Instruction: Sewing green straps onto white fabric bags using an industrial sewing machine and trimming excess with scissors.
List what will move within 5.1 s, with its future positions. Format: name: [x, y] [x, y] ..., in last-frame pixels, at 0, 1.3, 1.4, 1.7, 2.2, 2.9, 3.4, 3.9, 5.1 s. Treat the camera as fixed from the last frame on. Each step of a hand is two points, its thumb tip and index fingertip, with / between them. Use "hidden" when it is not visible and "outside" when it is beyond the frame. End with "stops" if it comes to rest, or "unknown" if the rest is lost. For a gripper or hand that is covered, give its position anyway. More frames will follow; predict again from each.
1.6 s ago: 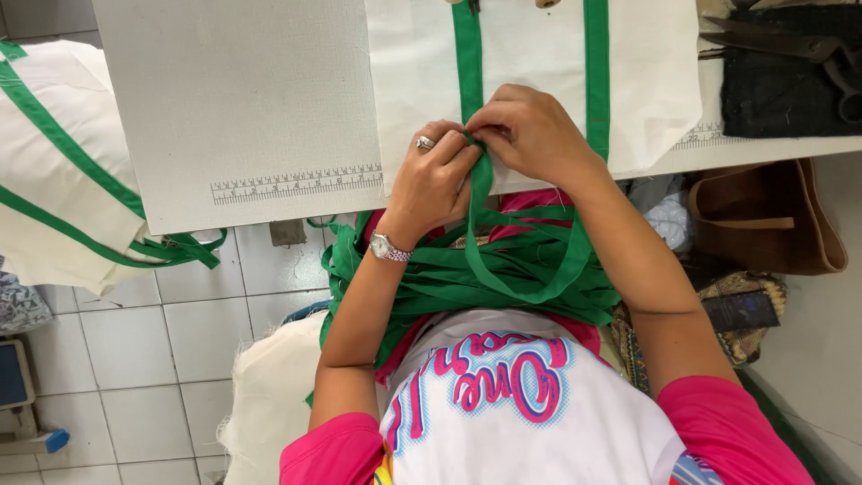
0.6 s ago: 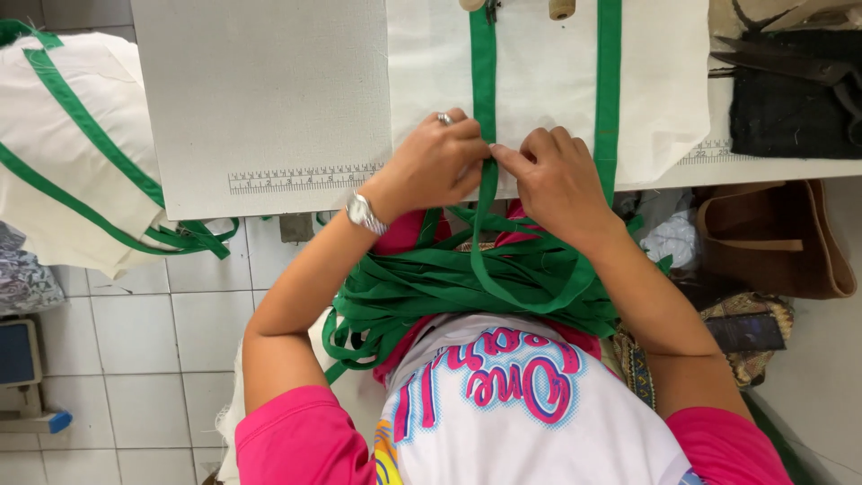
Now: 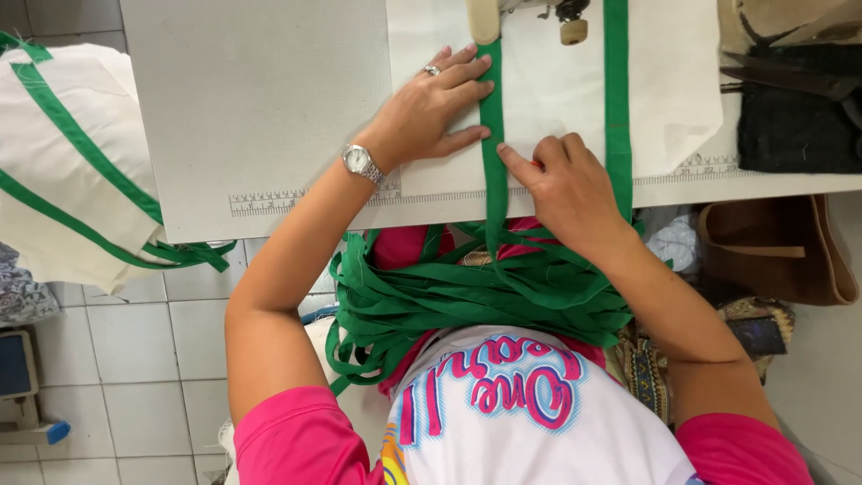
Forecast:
white fabric panel with green handle: [552, 61] [546, 33] [548, 42] [384, 34] [383, 69] [384, 64] [386, 59] [380, 93] [437, 140]
small orange marking chalk: hidden hidden hidden [745, 131] [680, 156] [665, 154] [668, 158] [672, 159] [675, 159]
left hand: [490, 133]/[491, 88] [478, 25]/outside [475, 25]/outside [481, 73]/[441, 12] [490, 91]/[473, 52] [484, 86]/[489, 32] [485, 73]/[487, 20] [434, 122]/[416, 93] [494, 169]/[493, 114]
right hand: [546, 165]/[502, 147] [591, 100]/[531, 74] [606, 116]/[561, 92] [735, 138]/[733, 94] [667, 155]/[660, 127] [666, 153]/[671, 125] [667, 156]/[670, 129] [669, 154]/[673, 127] [671, 154]/[677, 127]

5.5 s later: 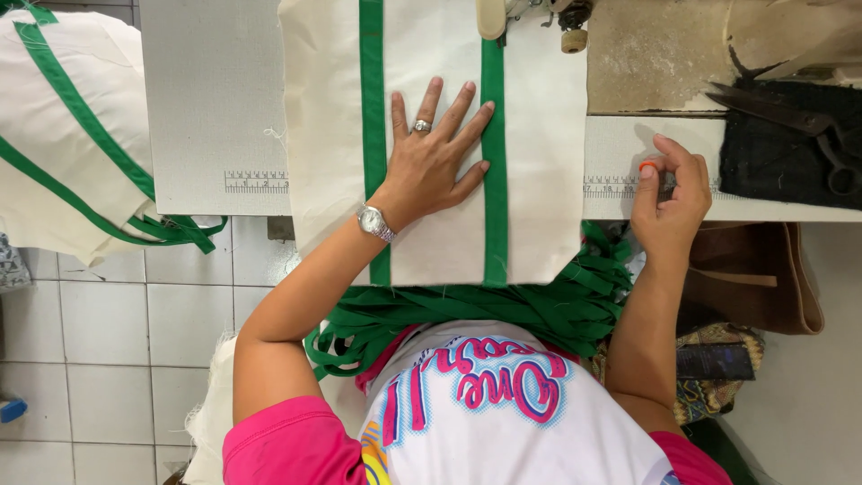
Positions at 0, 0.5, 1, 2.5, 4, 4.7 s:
white fabric panel with green handle: [434, 132] [430, 108] [432, 105] [437, 74] [399, 12] [422, 13]
small orange marking chalk: [651, 164] [700, 154] hidden [808, 102] [808, 102] hidden
left hand: [489, 163]/[491, 106] [489, 135]/[489, 83] [489, 205]/[493, 155] [470, 212]/[499, 194] [489, 64]/[480, 63] outside
right hand: [651, 166]/[657, 141] [704, 159]/[725, 131] [807, 104]/[802, 96] [516, 209]/[505, 195] [534, 90]/[527, 54] [529, 98]/[523, 71]

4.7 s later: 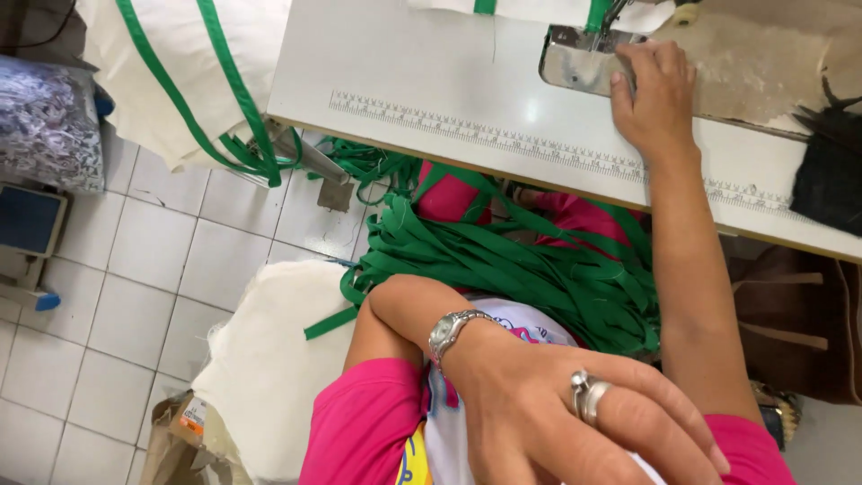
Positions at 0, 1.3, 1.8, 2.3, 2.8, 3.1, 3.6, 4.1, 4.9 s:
plain white fabric panel: [276, 364] [276, 364] [276, 364] [268, 372] [274, 358] [195, 266] [405, 66] [459, 78] [426, 73]
left hand: outside [453, 238]/[449, 209] [277, 152]/[261, 147] [312, 278]/[292, 274] [252, 293]/[261, 296] [127, 241]/[116, 239] outside outside [376, 0]/outside
right hand: [620, 76]/[620, 50] [618, 73]/[619, 45] [619, 77]/[622, 48] [616, 76]/[618, 46] [613, 75]/[616, 47] [501, 151]/[497, 124] [467, 120]/[486, 26] [566, 64]/[589, 27] [525, 156]/[522, 132]

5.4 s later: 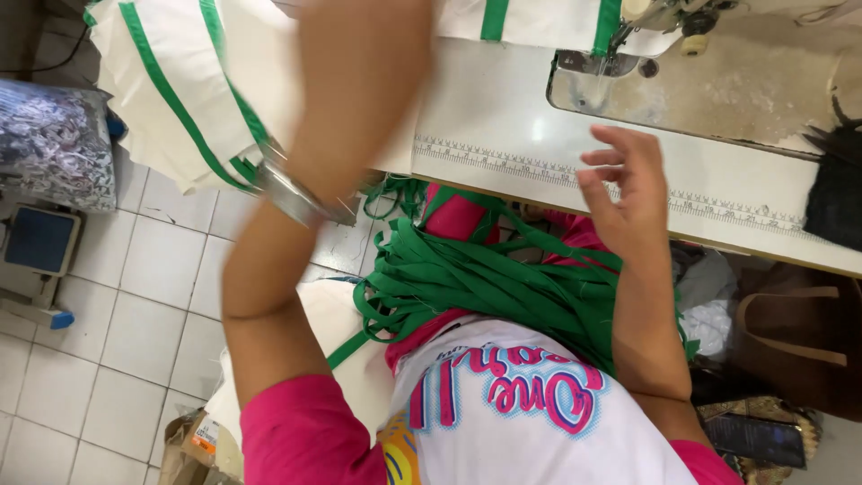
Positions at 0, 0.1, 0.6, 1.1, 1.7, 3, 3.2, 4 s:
plain white fabric panel: [276, 74] [472, 109] [542, 236] [532, 155] [533, 139] [521, 144] stops
long green strap: hidden hidden hidden hidden hidden [589, 264] [579, 237] [542, 192]
left hand: [400, 5]/[401, 40] [532, 163]/[545, 161] [511, 195]/[501, 168] [521, 123]/[525, 64] [532, 147]/[535, 117] [390, 277]/[376, 266] [295, 232]/[274, 244] [211, 127]/[216, 119]
right hand: [582, 169]/[598, 129] [635, 185]/[641, 145] [579, 216]/[579, 188] [606, 162]/[621, 126] [668, 195]/[666, 178] [838, 272]/[806, 245] unknown

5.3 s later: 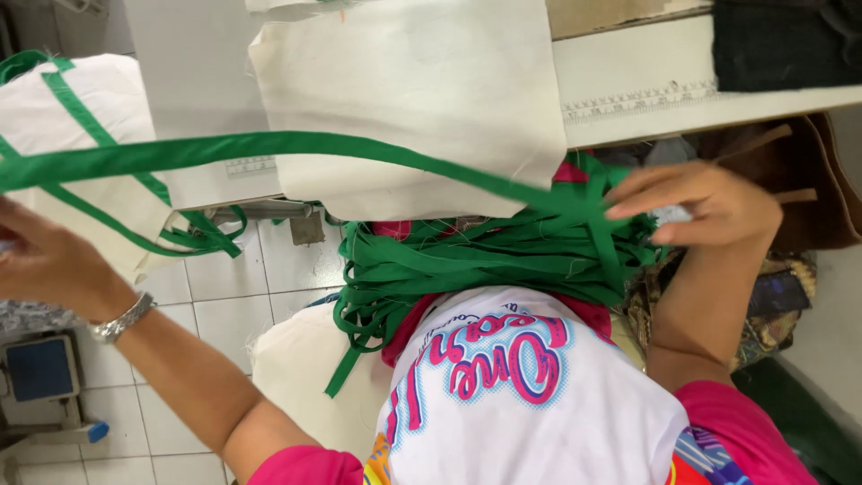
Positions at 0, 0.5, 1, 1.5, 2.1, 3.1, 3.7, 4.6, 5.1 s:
long green strap: [357, 145] [470, 137] [482, 107] [476, 106] [477, 111] [473, 107] [475, 112] [473, 114] [475, 107]
left hand: outside/[26, 227] [454, 114]/[466, 89] [475, 62]/[467, 16] [472, 71]/[462, 32] [467, 76]/[466, 40] [452, 71]/[455, 48] [460, 77]/[461, 50] [461, 85]/[466, 38] [469, 73]/[459, 17]
right hand: [648, 230]/[612, 202] [473, 204]/[465, 193] [479, 138]/[473, 131] [481, 152]/[469, 151] [501, 31]/[498, 29] outside outside [468, 17]/outside [475, 21]/outside

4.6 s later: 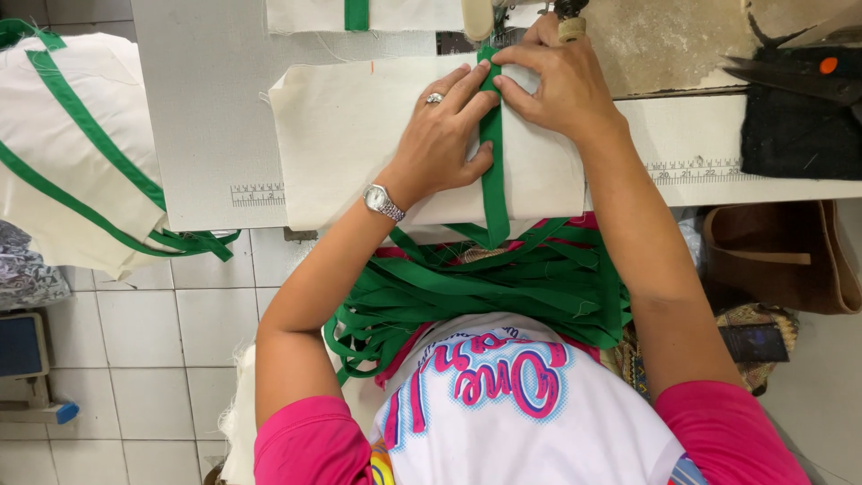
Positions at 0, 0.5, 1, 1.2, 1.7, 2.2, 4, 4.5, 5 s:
plain white fabric panel: [431, 144] [431, 138] [429, 136] [429, 128] [431, 133] [431, 152] [427, 109] [432, 113] [439, 120]
long green strap: [493, 175] [495, 167] [494, 167] [491, 161] [491, 175] [491, 191] hidden [496, 151] [492, 159]
left hand: [485, 147]/[495, 102] [494, 134]/[491, 78] [492, 126]/[489, 71] [489, 108]/[491, 40] [470, 167]/[501, 148] [474, 196]/[488, 192] unknown
right hand: [499, 76]/[497, 57] [506, 82]/[502, 57] [503, 86]/[501, 66] [505, 84]/[501, 52] [530, 109]/[521, 87] [508, 200]/[496, 170] [542, 114]/[529, 87] [793, 85]/[806, 55] unknown

